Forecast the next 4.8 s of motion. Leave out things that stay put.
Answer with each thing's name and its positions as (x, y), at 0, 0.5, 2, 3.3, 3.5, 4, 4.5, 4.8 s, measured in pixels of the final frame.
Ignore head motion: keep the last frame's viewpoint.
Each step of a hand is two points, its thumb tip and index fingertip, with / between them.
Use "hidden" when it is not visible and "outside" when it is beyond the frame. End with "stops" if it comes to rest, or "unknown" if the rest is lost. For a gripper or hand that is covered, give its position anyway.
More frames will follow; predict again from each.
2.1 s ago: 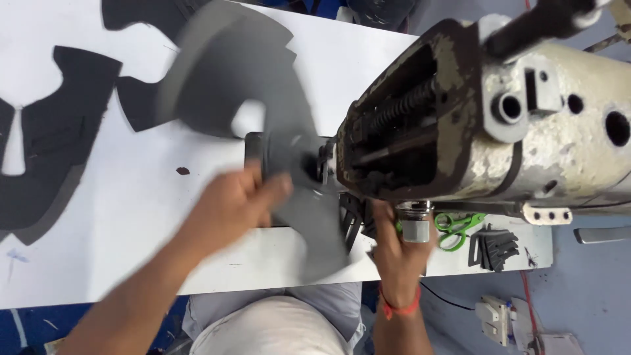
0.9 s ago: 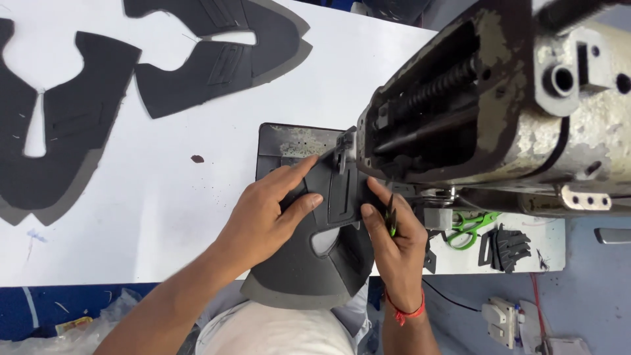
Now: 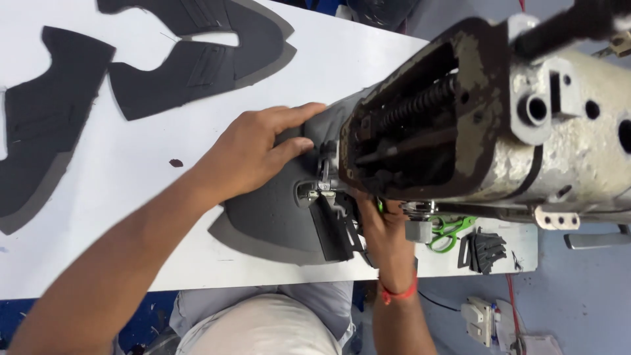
dark grey U-shaped shoe upper: (281, 197) (307, 146) (298, 182) (321, 118) stops
dark grey U-shaped shoe upper: (37, 133) (37, 133) (37, 133) (37, 133) (37, 133) (22, 138) (27, 187) (20, 253)
green-handled thread snips: (381, 205) hidden (339, 261) (357, 256) (355, 248) (346, 236) stops
small black slotted strip: (358, 240) (330, 208) (326, 204) (333, 135) (327, 128) (331, 126) stops
left hand: (310, 146)/(321, 104) (308, 162)/(311, 150) (294, 218)/(293, 165) (311, 152)/(297, 100) (297, 149)/(282, 101) outside (15, 207)/outside outside
right hand: (364, 192)/(365, 182) (385, 197)/(392, 188) (313, 251)/(330, 214) (349, 248)/(355, 237) (348, 242)/(355, 233) (345, 241)/(353, 225) (346, 236)/(351, 223) (351, 241)/(357, 228)

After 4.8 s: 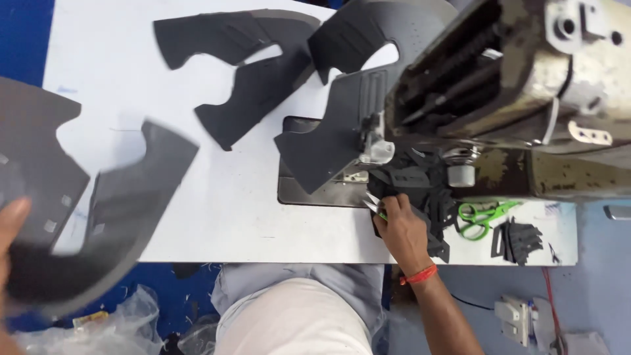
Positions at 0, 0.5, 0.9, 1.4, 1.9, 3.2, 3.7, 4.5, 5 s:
dark grey U-shaped shoe upper: (360, 84) (360, 84) (360, 84) (360, 84) (360, 84) (360, 84) (360, 84) (344, 86) (345, 67)
dark grey U-shaped shoe upper: (89, 212) (301, 293) (356, 253) (343, 246) (347, 245) (348, 240) (346, 233) (328, 201) (335, 180)
green-handled thread snips: (377, 209) (475, 253) (517, 309) (393, 265) (396, 264) (397, 259) (393, 252) (382, 215) (385, 187)
small black slotted strip: hidden (457, 228) (475, 248) (354, 236) (356, 234) (357, 231) (353, 224) (335, 188) (343, 168)
left hand: (44, 208)/(41, 205) (263, 323)/(259, 308) (350, 247)/(353, 218) (342, 237)/(350, 210) (348, 235)/(352, 208) (356, 235)/(354, 211) (362, 216)/(351, 193) (345, 165)/(336, 163) (351, 146)/(342, 114)
right hand: (379, 216)/(386, 203) (453, 236)/(458, 221) (504, 284)/(499, 266) (366, 257)/(371, 244) (369, 253)/(374, 246) (371, 252)/(370, 233) (367, 246)/(368, 227) (351, 209)/(353, 190) (356, 180)/(356, 165)

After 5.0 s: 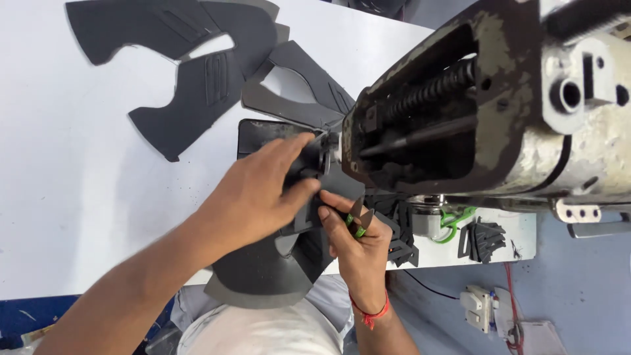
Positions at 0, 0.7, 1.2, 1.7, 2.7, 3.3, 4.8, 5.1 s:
dark grey U-shaped shoe upper: (311, 84) (306, 74) (268, 54) (205, 77) (225, 66) (201, 201) (141, 178) (138, 179)
dark grey U-shaped shoe upper: (301, 217) (293, 198) (298, 179) (314, 167) (320, 168) (298, 174) (287, 199) (287, 199)
green-handled thread snips: (358, 220) (356, 212) (387, 222) (405, 306) hidden (414, 226) (256, 241) (258, 243)
small black slotted strip: (310, 202) (305, 179) (300, 147) (303, 137) (313, 131) (301, 171) (294, 188) (294, 188)
left hand: (317, 183)/(308, 141) (321, 185)/(308, 112) (310, 173)/(305, 130) (313, 164)/(302, 132) (324, 161)/(304, 119) (286, 304)/(286, 292) (217, 243)/(211, 217) (213, 249)/(209, 222)
right hand: (326, 212)/(325, 193) (325, 201)/(343, 182) (363, 203)/(370, 195) (385, 288)/(392, 270) (420, 215)/(413, 192) (399, 218)/(391, 219) (237, 245)/(265, 235) (237, 244)/(261, 236)

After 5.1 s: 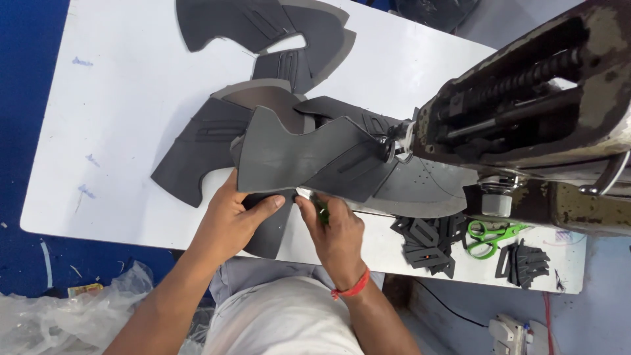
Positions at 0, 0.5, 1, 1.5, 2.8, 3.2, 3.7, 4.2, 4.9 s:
dark grey U-shaped shoe upper: (217, 138) (221, 78) (254, 8) stops
dark grey U-shaped shoe upper: (353, 166) (353, 166) (381, 165) (368, 158) (345, 163) (361, 176) (361, 180) (371, 166) (369, 139)
green-handled thread snips: (315, 204) (323, 223) (412, 239) (418, 214) (474, 230) (423, 216) (429, 203) (435, 194) (445, 202)
small black slotted strip: (355, 160) (355, 160) (368, 143) (375, 108) (385, 166) (388, 176) (386, 174) (394, 154) hidden
left hand: (282, 199)/(279, 177) (242, 156)/(251, 118) (372, 171)/(367, 124) (386, 192)/(376, 139) (368, 172)/(352, 168) (371, 176)/(362, 132) (375, 178)/(367, 135) (384, 153)/(380, 110) (397, 123)/(427, 91)
right hand: (298, 202)/(318, 199) (307, 224)/(309, 216) (397, 223)/(411, 196) (392, 207)/(406, 183) (452, 203)/(460, 199) (398, 201)/(417, 170) (404, 193)/(417, 170) (414, 177)/(413, 177) (466, 171)/(485, 160)

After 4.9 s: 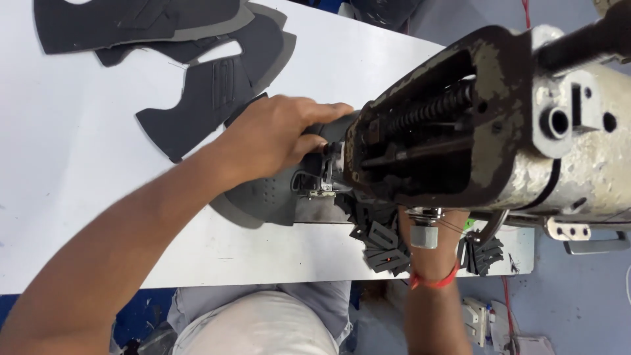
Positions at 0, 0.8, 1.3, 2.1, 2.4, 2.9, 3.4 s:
dark grey U-shaped shoe upper: (291, 168) (333, 174) (338, 175) (338, 179) (337, 178) (305, 188) (297, 187)
green-handled thread snips: (386, 220) (398, 229) (404, 226) (405, 224) (405, 222) (354, 249) (352, 257)
small black slotted strip: hidden hidden hidden hidden hidden (293, 129) (306, 125)
small black slotted strip: hidden (323, 179) (323, 179) (324, 179) (325, 178) (327, 202) (327, 199)
left hand: (322, 144)/(350, 107) (321, 206)/(319, 183) (322, 204)/(321, 182) (321, 207)/(324, 182) (321, 200)/(323, 176) (302, 187)/(307, 184) (292, 221)/(290, 160)
right hand: (400, 190)/(419, 175) (376, 221)/(387, 198) (382, 211)/(388, 191) (381, 209)/(387, 192) (382, 209)/(388, 192) (329, 241)/(337, 212) (330, 240)/(341, 209)

